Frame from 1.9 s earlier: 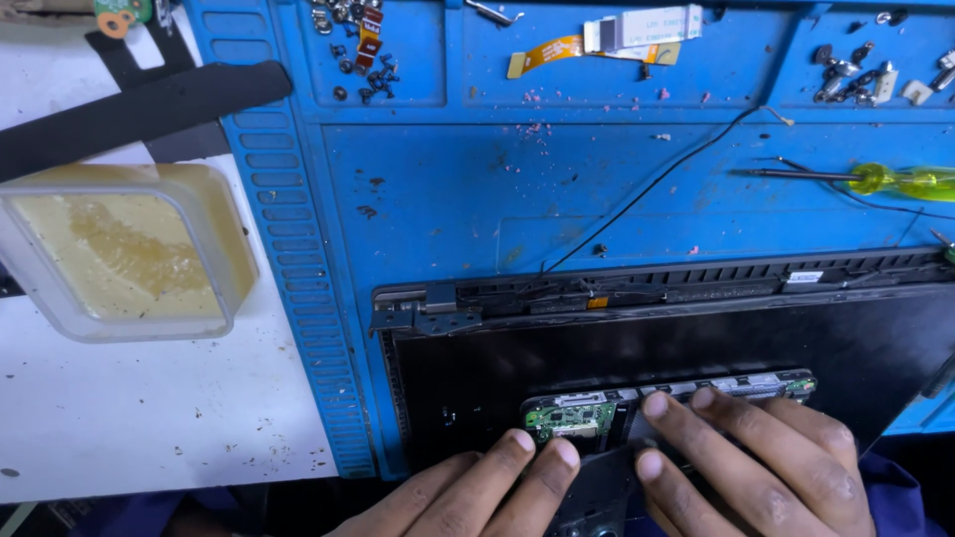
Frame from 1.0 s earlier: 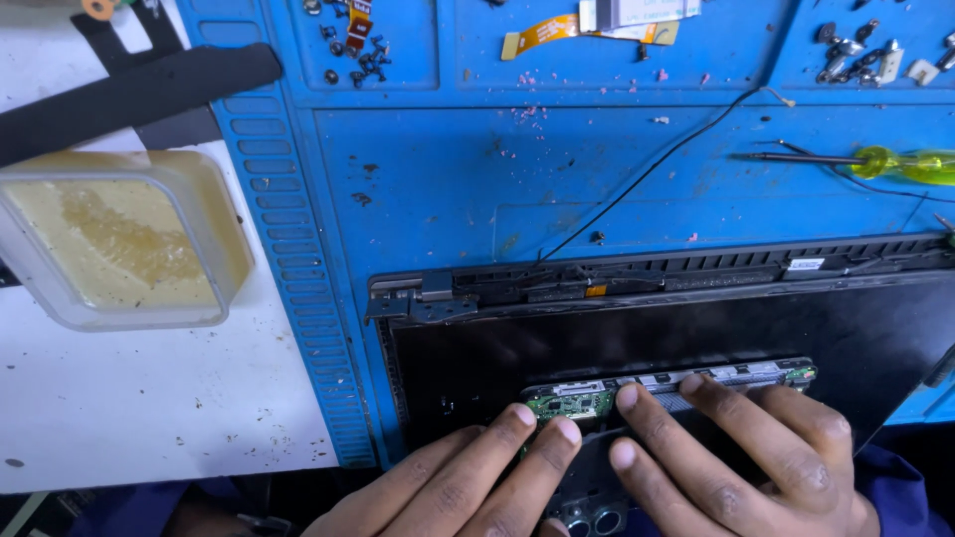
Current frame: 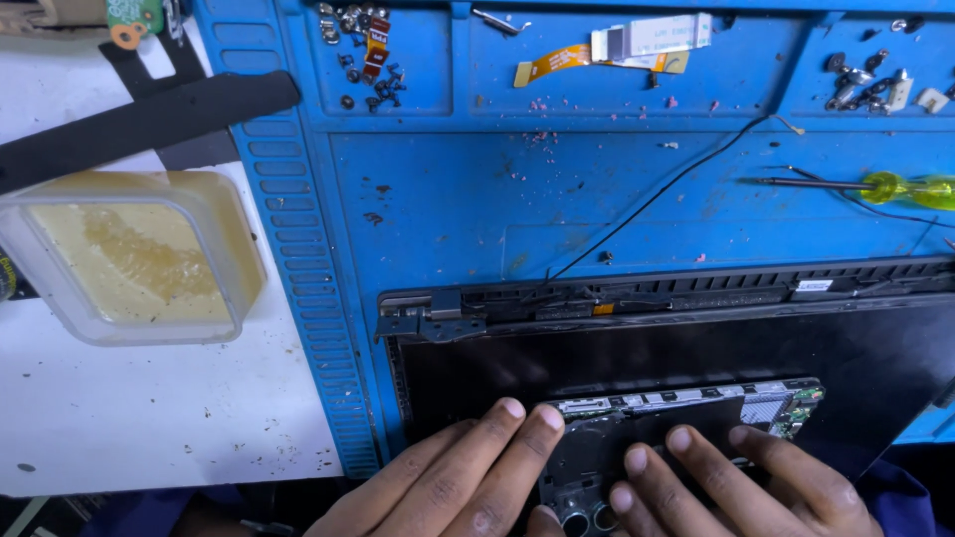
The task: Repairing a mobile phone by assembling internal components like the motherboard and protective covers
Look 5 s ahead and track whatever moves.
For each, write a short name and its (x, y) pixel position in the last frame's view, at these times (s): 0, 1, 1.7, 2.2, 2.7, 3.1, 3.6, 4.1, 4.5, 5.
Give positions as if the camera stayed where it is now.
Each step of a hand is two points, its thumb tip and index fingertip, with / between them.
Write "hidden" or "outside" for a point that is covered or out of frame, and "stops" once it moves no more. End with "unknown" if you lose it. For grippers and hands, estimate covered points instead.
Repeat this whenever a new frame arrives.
black motherboard cover with camera rings: (609, 462) (610, 462) (600, 459) (592, 456) (589, 449) (589, 444) (582, 446) (592, 488) (605, 509) (620, 521)
left hand: (541, 505)/(557, 444) (551, 509)/(552, 490) (544, 533)/(548, 472) outside/(546, 451) (537, 503)/(555, 445) (540, 509)/(554, 439) (533, 509)/(549, 447) outside/(546, 513) outside outside
right hand: (640, 510)/(618, 482) (637, 513)/(610, 477) (626, 526)/(611, 473) (622, 490)/(601, 468) (617, 478)/(594, 467) (596, 484)/(594, 451) (602, 475)/(595, 462) (608, 497)/(633, 515) (639, 535)/(617, 504) outside

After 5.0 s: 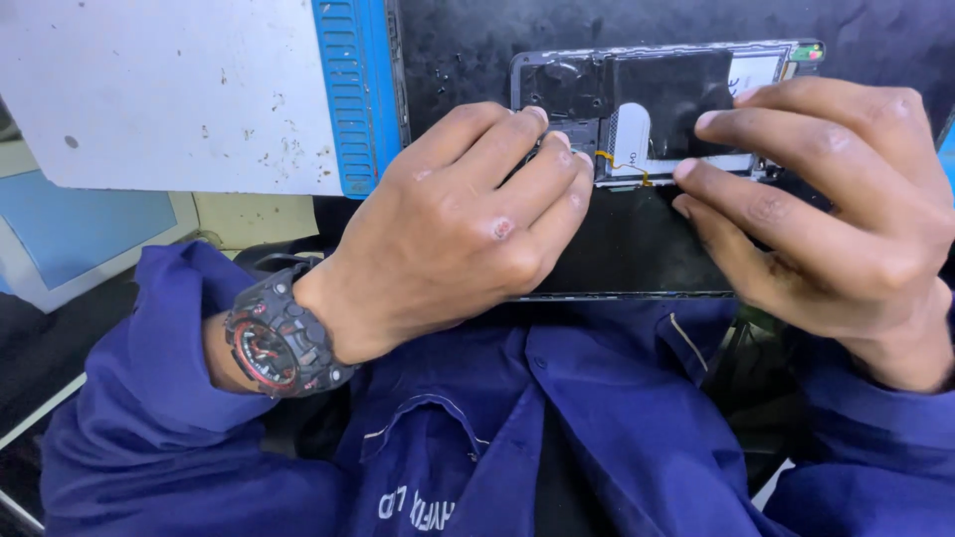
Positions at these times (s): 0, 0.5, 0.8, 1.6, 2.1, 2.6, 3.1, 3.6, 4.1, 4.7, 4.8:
opened smartphone body: (668, 115) (668, 115) (668, 115) (670, 116) (684, 138) (698, 147) (666, 147) (669, 136) (660, 144) (633, 158) (635, 155)
black motherboard cover with camera rings: (592, 109) (592, 109) (590, 112) (596, 106) (601, 107) (611, 113) (599, 113) (604, 93) (591, 106) (548, 109) (546, 107)
left hand: (579, 158)/(569, 171) (585, 156)/(569, 171) (586, 162)/(561, 179) (569, 165)/(567, 157) (564, 156)/(570, 162) (587, 149)/(598, 135) (559, 147)/(583, 148) (581, 157)/(595, 119) (557, 145)/(569, 136) (533, 157)/(555, 166) (509, 155)/(550, 169)
right hand: (684, 182)/(686, 176) (665, 173)/(666, 160) (665, 176)/(665, 164) (641, 197)/(677, 98) (666, 215)/(711, 84) (630, 203)/(677, 123) (621, 161)/(634, 148) (626, 169)/(638, 151) (625, 166)/(636, 150) (590, 168)/(582, 157) (595, 172)/(583, 159)

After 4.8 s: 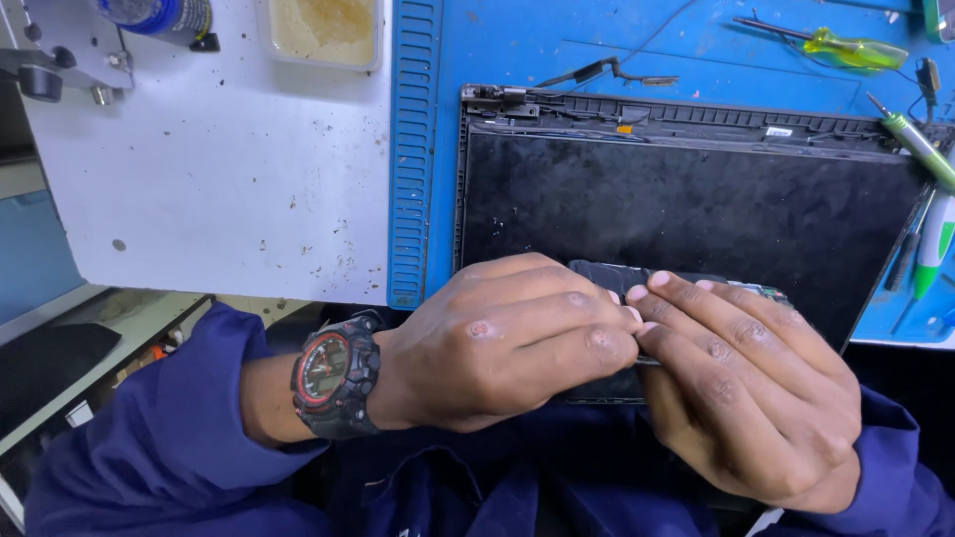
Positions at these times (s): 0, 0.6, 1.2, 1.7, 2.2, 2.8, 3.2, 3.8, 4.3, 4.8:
opened smartphone body: (679, 322) (679, 322) (690, 314) (692, 329) (665, 358) (660, 370) (662, 385) (674, 400) (678, 390) (678, 388)
black motherboard cover with camera rings: (621, 291) (627, 298) (632, 289) (645, 308) (630, 360) (612, 380) (633, 404) (642, 422) (647, 422) (646, 415)
left hand: (610, 350)/(626, 347) (613, 349)/(611, 358) (626, 342)/(621, 353) (642, 364)/(666, 358) (606, 378)/(591, 385) (597, 421)/(563, 423) (595, 431)/(597, 424) (612, 447)/(619, 446) (613, 465)/(603, 452) (602, 455)/(611, 447)
right hand: (655, 342)/(641, 326) (645, 357)/(659, 351) (654, 351)/(644, 360) (659, 367)/(665, 360) (663, 418)/(668, 412) (624, 443)/(638, 419) (653, 466)/(667, 447) (687, 504)/(705, 461) (678, 474)/(701, 456) (692, 484)/(707, 453)

